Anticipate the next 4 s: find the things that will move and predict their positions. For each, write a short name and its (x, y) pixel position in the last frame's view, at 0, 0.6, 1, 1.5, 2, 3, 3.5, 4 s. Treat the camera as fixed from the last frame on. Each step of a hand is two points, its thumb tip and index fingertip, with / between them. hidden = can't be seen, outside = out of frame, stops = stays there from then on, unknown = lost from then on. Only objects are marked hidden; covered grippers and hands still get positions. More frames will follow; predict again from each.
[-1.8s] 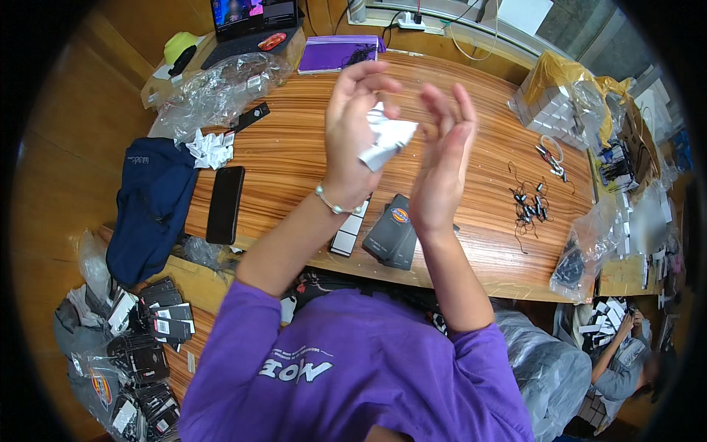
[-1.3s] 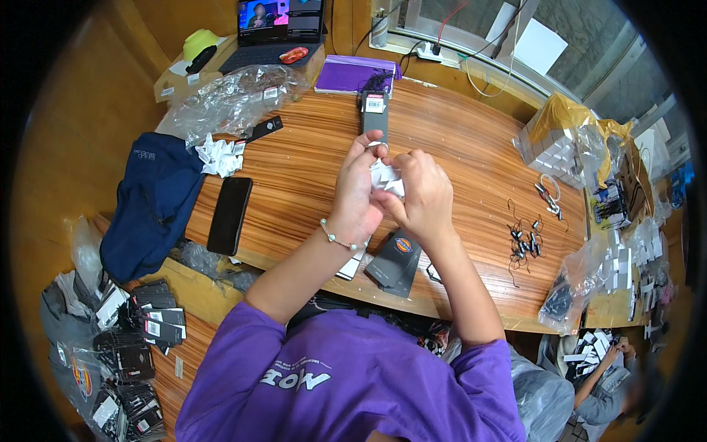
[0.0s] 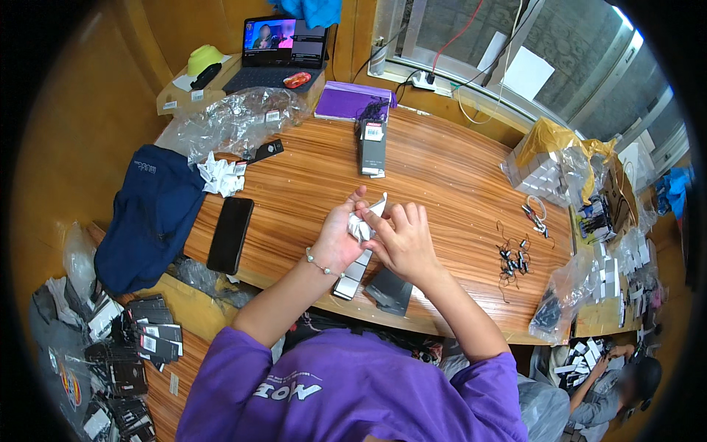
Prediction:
crumpled white backing paper: (363, 223) (373, 236) (378, 233) (397, 256) (309, 214) (216, 170) hidden hidden
left hand: (357, 197)/(362, 189) (370, 207)/(368, 191) (369, 189)/(365, 176) (395, 240)/(397, 222) (403, 266)/(414, 260) (221, 171)/(209, 156) (395, 181)/(404, 163) (380, 192)/(384, 172)
right hand: (366, 242)/(363, 208) (375, 255)/(378, 221) (378, 250)/(385, 218) (394, 263)/(395, 234) (389, 270)/(388, 247) (528, 257)/(533, 250) (502, 260)/(514, 252) (487, 259)/(498, 248)

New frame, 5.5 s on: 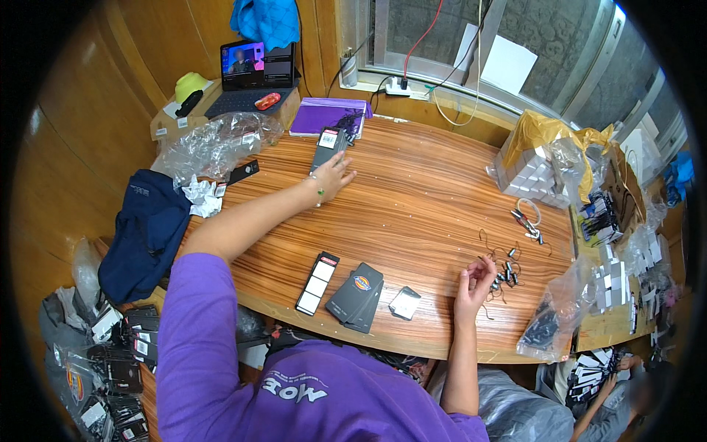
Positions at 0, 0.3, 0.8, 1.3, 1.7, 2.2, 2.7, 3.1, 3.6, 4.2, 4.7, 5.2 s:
narrow black tag with round logo: hidden hidden hidden hidden hidden hidden (358, 293) (358, 305) (364, 302) (313, 213) (302, 234) (379, 228)
left hand: (338, 188)/(355, 172) (337, 186)/(355, 171) (356, 291)/(340, 266) (361, 312)/(357, 280) (357, 317)/(355, 286) (359, 314)/(356, 289) (345, 275)/(342, 259) (337, 266)/(334, 255) (329, 255)/(328, 249) (264, 233)/(264, 230) (261, 261)/(263, 258) (292, 264)/(292, 255)
right hand: (464, 272)/(483, 257) (466, 271)/(484, 257) (464, 268)/(471, 258) (460, 268)/(457, 267) (449, 274)/(446, 273) (447, 280)/(446, 278) (377, 314)/(363, 288) (380, 311)/(376, 297) (386, 318)/(380, 307) (338, 213)/(329, 206) (308, 218)/(301, 219) (397, 228)/(391, 222)

